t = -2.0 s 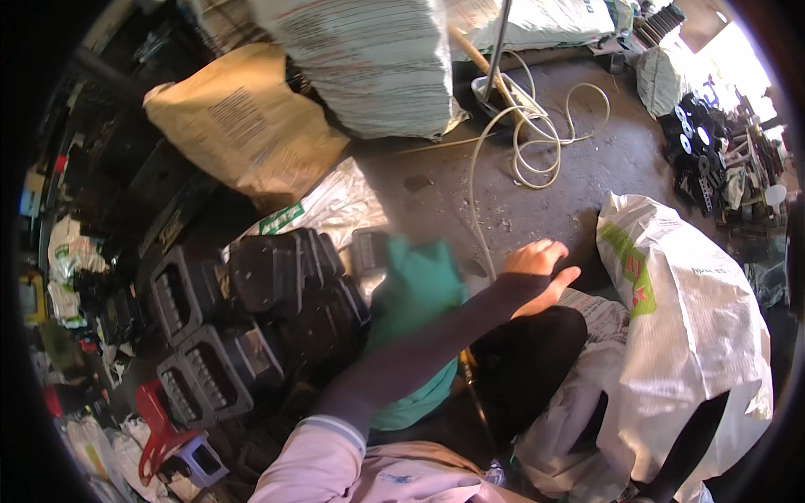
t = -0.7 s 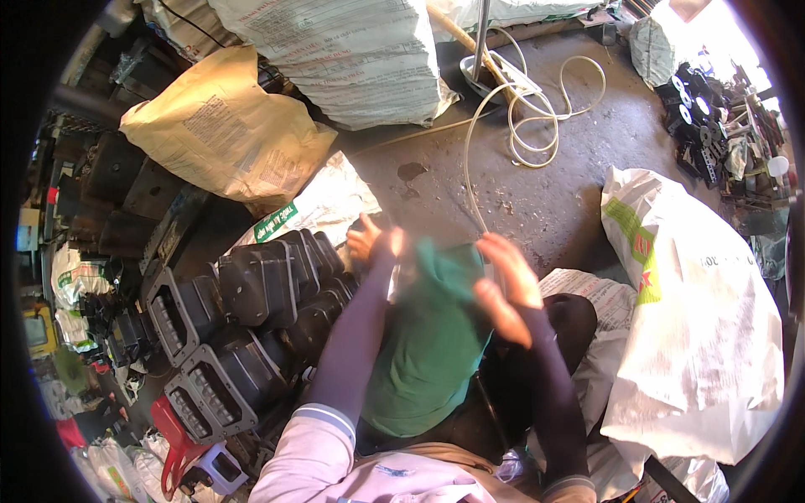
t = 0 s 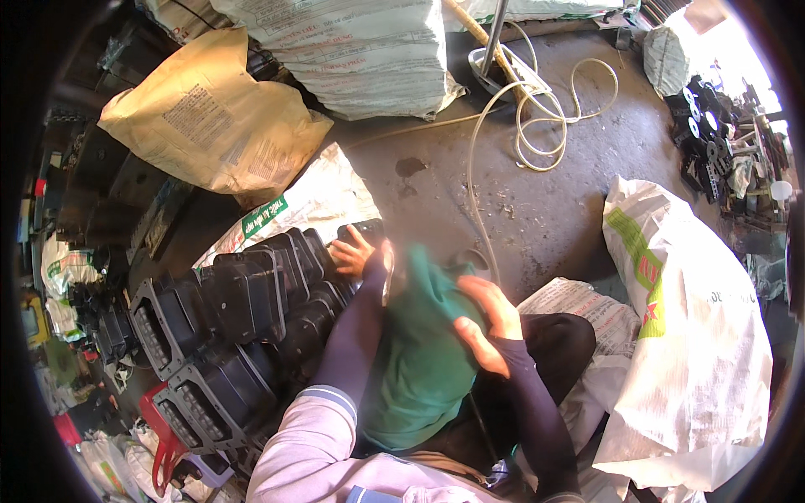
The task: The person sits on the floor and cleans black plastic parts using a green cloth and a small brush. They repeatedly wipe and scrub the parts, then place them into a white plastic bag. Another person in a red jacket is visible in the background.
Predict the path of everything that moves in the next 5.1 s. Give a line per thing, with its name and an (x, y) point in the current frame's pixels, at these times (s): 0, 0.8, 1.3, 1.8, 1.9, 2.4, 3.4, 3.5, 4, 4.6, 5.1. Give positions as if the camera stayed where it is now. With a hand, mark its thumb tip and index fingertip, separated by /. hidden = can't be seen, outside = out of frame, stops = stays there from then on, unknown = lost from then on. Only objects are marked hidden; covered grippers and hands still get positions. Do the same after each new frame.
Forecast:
black plastic housing: hidden hidden hidden hidden hidden hidden hidden hidden hidden (690, 320) (695, 419)
clear plastic bag: hidden hidden hidden hidden hidden hidden hidden hidden hidden (691, 327) (670, 415)
white woven sack with green print: (689, 333) (689, 333) (689, 333) (689, 333) (689, 333) (672, 337) (662, 344) (660, 343) (662, 342) (688, 330) (688, 330)
left hand: (386, 241)/(345, 227) (354, 246)/(371, 258) (354, 238)/(376, 252) (539, 251)/(542, 221) (579, 317)/(588, 276) (507, 310)/(519, 276) (507, 319)/(522, 285) (507, 319)/(523, 285) (514, 321)/(530, 288) (556, 300)/(561, 274) (707, 424)/(720, 403)
right hand: (455, 327)/(465, 284) (474, 325)/(480, 281) (474, 318)/(481, 278) outside (655, 462)/(665, 448) (659, 287)/(661, 283) (670, 283)/(672, 283) (669, 280)/(671, 280) (665, 299)/(667, 300) (709, 338)/(708, 333) (690, 437)/(690, 427)

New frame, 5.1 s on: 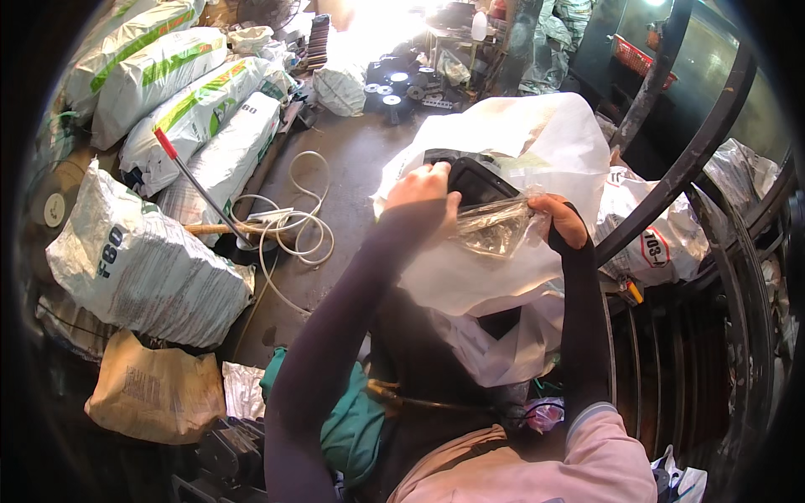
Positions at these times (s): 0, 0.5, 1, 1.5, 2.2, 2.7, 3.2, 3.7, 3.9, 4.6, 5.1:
black plastic housing: (484, 201) (404, 153) (217, 220) (250, 284) (276, 393) (267, 387) (258, 316) (263, 310) (264, 309) (275, 394) (267, 391)
clear plastic bag: (496, 226) (445, 188) (271, 222) (325, 286) (350, 276) (350, 275) (344, 278) (336, 279) (337, 280) (347, 281) (306, 285)
left hand: (452, 195)/(443, 179) (379, 120)/(353, 113) (198, 219)/(199, 231) (233, 297)/(242, 305) (292, 405)/(295, 406) (286, 395)/(291, 396) (275, 337)/(272, 340) (270, 337)/(267, 336) (270, 335)/(266, 336) (290, 403)/(296, 402) (304, 328)/(278, 322)
right hand: (535, 201)/(525, 202) (508, 129)/(488, 119) (291, 189)/(297, 181) (357, 252)/(359, 249) (371, 249)/(374, 247) (372, 251)/(375, 246) (361, 257)/(363, 253) (354, 259)/(356, 255) (355, 259)/(359, 255) (362, 257)/(366, 254) (325, 264)/(320, 255)

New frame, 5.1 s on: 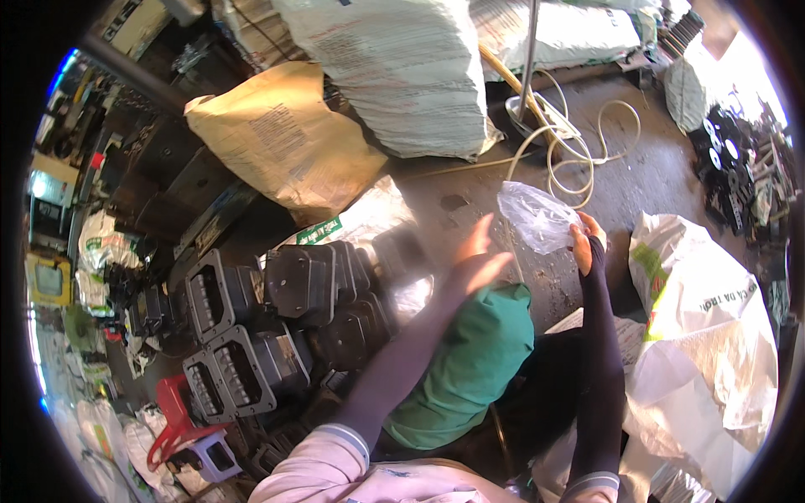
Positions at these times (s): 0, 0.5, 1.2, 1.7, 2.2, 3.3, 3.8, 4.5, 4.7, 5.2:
clear plastic bag: (537, 216) (373, 35) (230, 96) hidden hidden (281, 141) (260, 141) (235, 109) (235, 109) hidden
brown paper sack: (287, 141) (287, 141) (291, 144) (294, 147) (294, 138) (308, 151) (300, 156) (292, 180) (292, 152) (294, 128)
left hand: (501, 255)/(486, 220) (362, 53)/(362, 56) (233, 99)/(218, 105) (262, 100)/(248, 104) (253, 103)/(238, 102) (284, 198)/(283, 190) (280, 161)/(284, 163) (227, 105)/(219, 110) (202, 96)/(195, 107) (278, 109)/(262, 81)
right hand: (573, 227)/(578, 214) (557, 245)/(564, 230) (543, 270)/(548, 256) (539, 280)/(543, 264) (541, 277)/(545, 262) (370, 75)/(377, 83) (355, 85)/(363, 87) (354, 118)/(361, 113) (372, 87)/(374, 86) (355, 52)/(374, 55)

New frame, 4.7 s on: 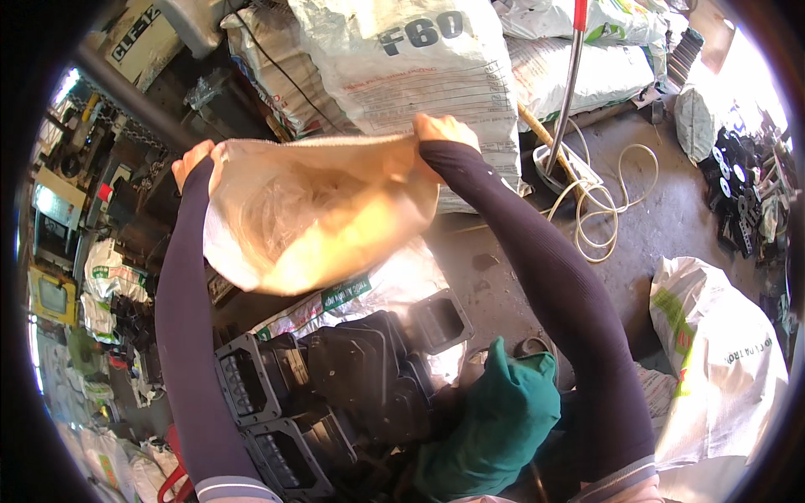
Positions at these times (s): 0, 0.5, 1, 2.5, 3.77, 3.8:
brown paper sack: (321, 211) (323, 186) (335, 184) stops
white woven sack with green print: (717, 365) (717, 365) (717, 365) (695, 404) (713, 460) (713, 460)
left hand: (220, 145)/(213, 156) (315, 174)/(293, 136) (302, 142)/(286, 105) (553, 360)/(558, 339) (699, 425)/(713, 414) (701, 426)/(715, 418)
right hand: (420, 154)/(420, 151) (400, 111)/(417, 113) (658, 418)/(667, 398) (737, 359)/(738, 355) unknown

